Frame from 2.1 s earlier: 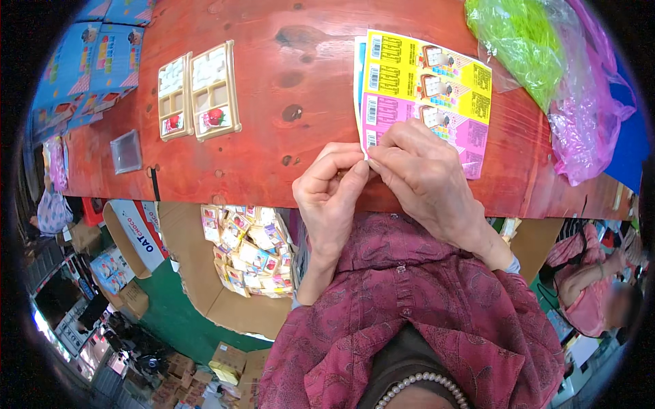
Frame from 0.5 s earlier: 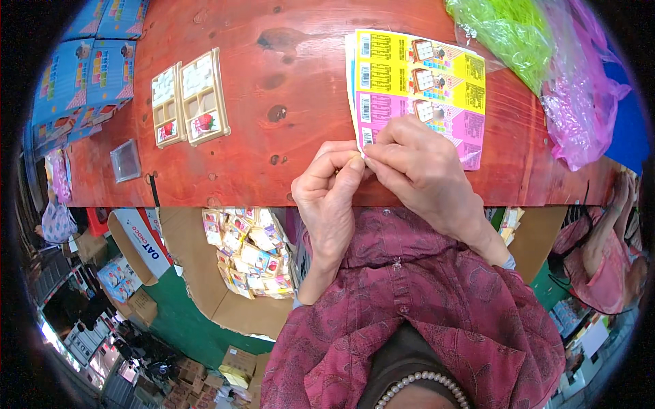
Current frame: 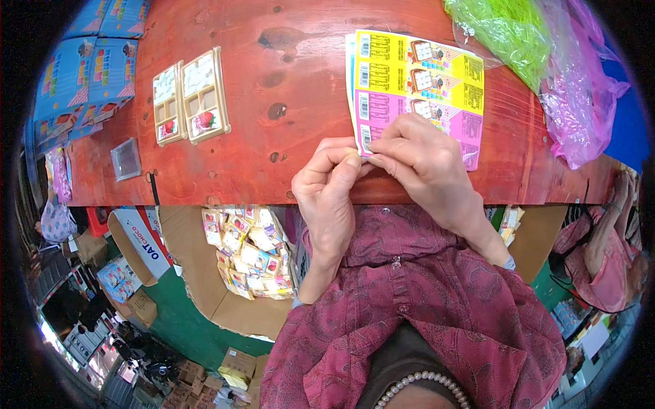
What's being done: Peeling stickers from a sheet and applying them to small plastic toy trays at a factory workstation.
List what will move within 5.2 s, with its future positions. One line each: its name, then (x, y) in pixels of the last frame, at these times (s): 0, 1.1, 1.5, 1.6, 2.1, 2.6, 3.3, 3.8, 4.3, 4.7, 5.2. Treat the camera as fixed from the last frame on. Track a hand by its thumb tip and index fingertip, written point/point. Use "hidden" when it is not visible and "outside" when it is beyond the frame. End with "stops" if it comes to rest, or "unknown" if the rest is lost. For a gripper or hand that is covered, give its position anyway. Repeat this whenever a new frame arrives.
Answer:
stack of yellow and pink sticker sheets: (419, 98) (423, 88) (427, 90) (424, 88) (424, 84) (433, 83) (437, 97) stops
pink sticker label: (464, 153) (405, 150) (402, 146) (399, 143) (399, 138) (400, 141) (417, 146) stops
pink sticker label: (425, 111) (419, 104) (417, 109) (412, 106) (407, 103) (419, 99) (428, 109) stops
left hand: (354, 156)/(364, 156) (341, 151)/(350, 159) (346, 144)/(354, 138) (336, 141)/(344, 134) (332, 138)/(343, 135) (350, 145)/(360, 133) (368, 157)/(376, 150) (366, 156)/(374, 150) (364, 156)/(372, 152) (357, 153)/(367, 149) (364, 154)/(368, 149)
right hand: (378, 162)/(379, 152) (382, 158)/(381, 124) (379, 158)/(383, 116) (386, 159)/(390, 115) (398, 157)/(406, 117) (400, 153)/(403, 123) (395, 164)/(395, 153) (402, 163)/(396, 152) (396, 155)/(401, 154) (388, 161)/(389, 153) (385, 159)/(384, 147)

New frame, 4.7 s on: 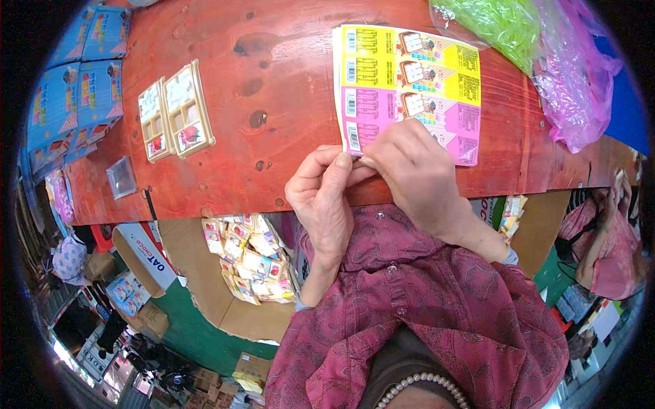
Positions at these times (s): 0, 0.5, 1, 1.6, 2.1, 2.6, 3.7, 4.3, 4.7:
stack of yellow and pink sticker sheets: (409, 92) (412, 91) (412, 93) (410, 83) (381, 68) (437, 71) stops
pink sticker label: (409, 141) (411, 140) (413, 140) (394, 129) (605, 151) (555, 113) (370, 188) (293, 186) (315, 159)
pink sticker label: (413, 106) (414, 104) (417, 105) (410, 95) (386, 78) (436, 77) stops
beige plastic tray with white pieces: (188, 108) (188, 108) (188, 108) (188, 108) (188, 108) (179, 109) (320, 128) stops
left hand: (340, 156)/(351, 150) (348, 156)/(352, 150) (360, 157)/(362, 153) (342, 152)/(345, 148) (318, 133)/(325, 132) (219, 91)/(211, 89) (408, 252)/(336, 169) (262, 193)/(249, 158) (266, 142)/(261, 128)
right hand: (374, 161)/(374, 153) (370, 159)/(367, 147) (373, 147)/(377, 145) (407, 120)/(405, 120) (612, 182)/(624, 168) (610, 151)/(608, 121) (434, 167)/(416, 152) (335, 204)/(329, 158) (337, 180)/(349, 163)

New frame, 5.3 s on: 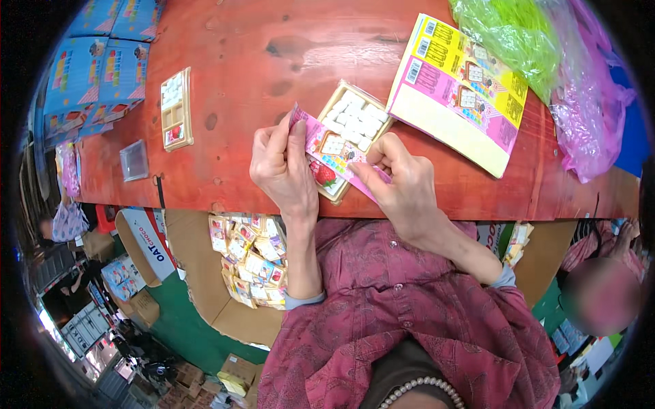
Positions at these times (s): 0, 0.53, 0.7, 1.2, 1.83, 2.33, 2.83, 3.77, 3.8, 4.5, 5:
pink sticker label: (336, 149) (331, 153) (322, 171) (309, 218) (301, 261) (323, 265) (330, 271) (351, 242) (353, 242) (348, 243) (343, 241)
beige plastic tray with white pieces: (342, 140) (338, 143) (328, 161) (305, 205) (297, 235) (264, 242) (343, 307) (372, 273) (373, 273) (359, 253) (353, 252)
left hand: (300, 127)/(294, 113) (298, 131)/(292, 130) (290, 161)/(284, 166) (283, 228)/(289, 216) (292, 245)/(291, 218) (279, 271)/(263, 236) (283, 307)/(287, 305) (309, 303)/(326, 281) (313, 302)/(329, 277) (343, 255)/(331, 242) (339, 237)/(322, 236)
right hand: (357, 167)/(374, 163) (355, 166)/(374, 161) (350, 175)/(367, 167) (331, 210)/(342, 196) (315, 280)/(312, 235) (320, 292)/(319, 254) (340, 281)/(333, 262) (357, 244)/(354, 231) (360, 243)/(356, 230) stops

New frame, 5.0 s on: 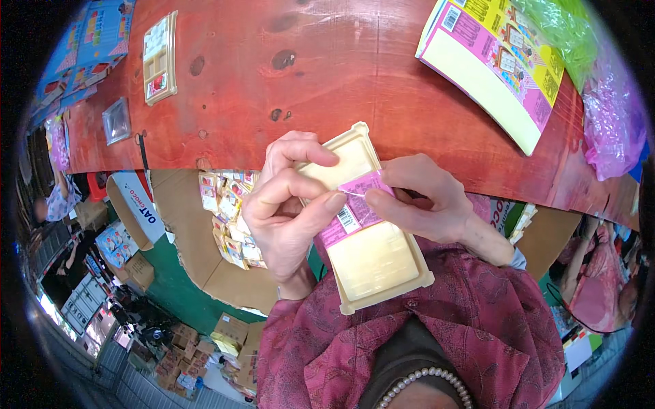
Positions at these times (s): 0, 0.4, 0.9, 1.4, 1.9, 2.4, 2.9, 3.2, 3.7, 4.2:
stack of yellow and pink sticker sheets: (493, 63) (493, 63) (493, 63) (493, 63) (493, 63) (493, 63) (493, 63) (493, 63) (491, 45) (496, 62)
pink sticker label: (353, 209) (357, 203) (351, 205) (348, 199) (328, 181) (324, 188) (282, 219) (222, 238) hidden hidden
pink sticker label: (498, 61) (498, 61) (498, 61) (498, 61) (498, 61) (498, 61) (498, 61) (498, 61) (486, 55) (483, 80)
beige plastic tray with white pieces: (361, 220) (362, 210) (355, 210) (363, 219) (321, 153) (316, 167) (270, 208) (222, 241) hidden hidden
left hand: (348, 203)/(327, 201) (360, 198)/(335, 196) (356, 190)/(319, 178) (328, 226)/(319, 169) (330, 197)/(330, 170) (310, 192)/(301, 161) (270, 230)/(259, 207) (222, 244)/(220, 236) (221, 200)/(221, 188) (412, 55)/(424, 65)
right hand: (374, 209)/(373, 195) (373, 203)/(377, 184) (370, 204)/(377, 196) (371, 201)/(368, 185) (356, 197)/(348, 169) (348, 200)/(345, 184) (350, 194)/(353, 197) (344, 202)/(347, 197) (443, 129)/(463, 77) (469, 125)/(480, 95)

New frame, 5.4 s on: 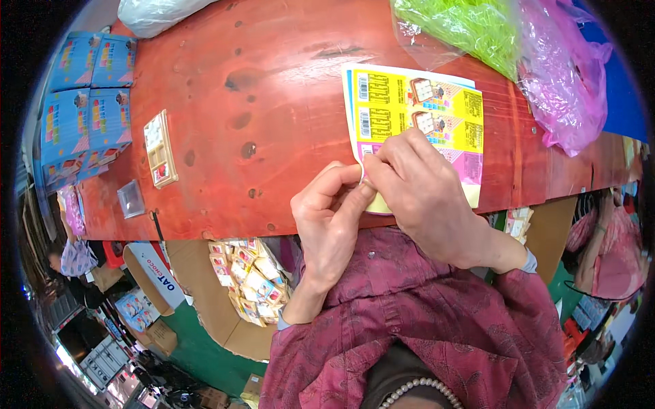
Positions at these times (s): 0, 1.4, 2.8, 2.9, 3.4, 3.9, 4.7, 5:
stack of yellow and pink sticker sheets: (418, 138) (413, 137) (403, 134) (396, 133) (412, 107) (425, 108) stops
pink sticker label: (420, 162) (418, 161) (401, 147) (448, 130) (585, 139) (415, 151) (228, 222) (257, 213)
left hand: (372, 183)/(371, 172) (376, 186)/(368, 182) (357, 181)/(356, 173) (340, 181)/(339, 172) (363, 156)/(360, 142) (310, 241)/(289, 203) (193, 218)/(186, 203) (212, 207)/(206, 190)
right hand: (383, 188)/(373, 163) (388, 192)/(379, 168) (413, 137)/(411, 135) (477, 111)/(466, 105) (622, 165)/(622, 143) (433, 150)/(426, 150) (323, 200)/(316, 190) (295, 230)/(287, 195)

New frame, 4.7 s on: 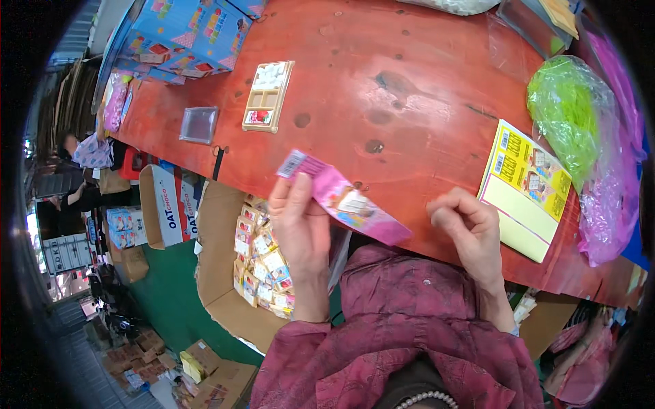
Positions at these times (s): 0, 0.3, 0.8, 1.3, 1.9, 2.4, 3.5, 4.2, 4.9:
pink sticker label: (346, 201) (379, 207) (436, 211) (424, 193) (397, 203) (399, 190) (403, 188) (361, 238) (343, 268)
beige plastic tray with white pieces: (267, 96) (267, 96) (260, 99) (377, 154) (408, 182) (408, 182) (408, 182) (361, 225) (326, 247)
left hand: (300, 180)/(300, 162) (334, 180)/(336, 161) (266, 104)/(247, 97) (379, 184)/(353, 149) (362, 186)/(364, 186) (365, 169)/(366, 174) (371, 166)/(366, 174) (339, 247)/(329, 232) (317, 268)/(289, 241)
right hand: (429, 221)/(425, 211) (401, 236)/(404, 204) (456, 226)/(456, 214) (447, 201)/(444, 197) (418, 217)/(424, 198) (427, 209)/(438, 201) (426, 201)/(438, 197) (387, 234)/(399, 223) (375, 276)/(387, 250)

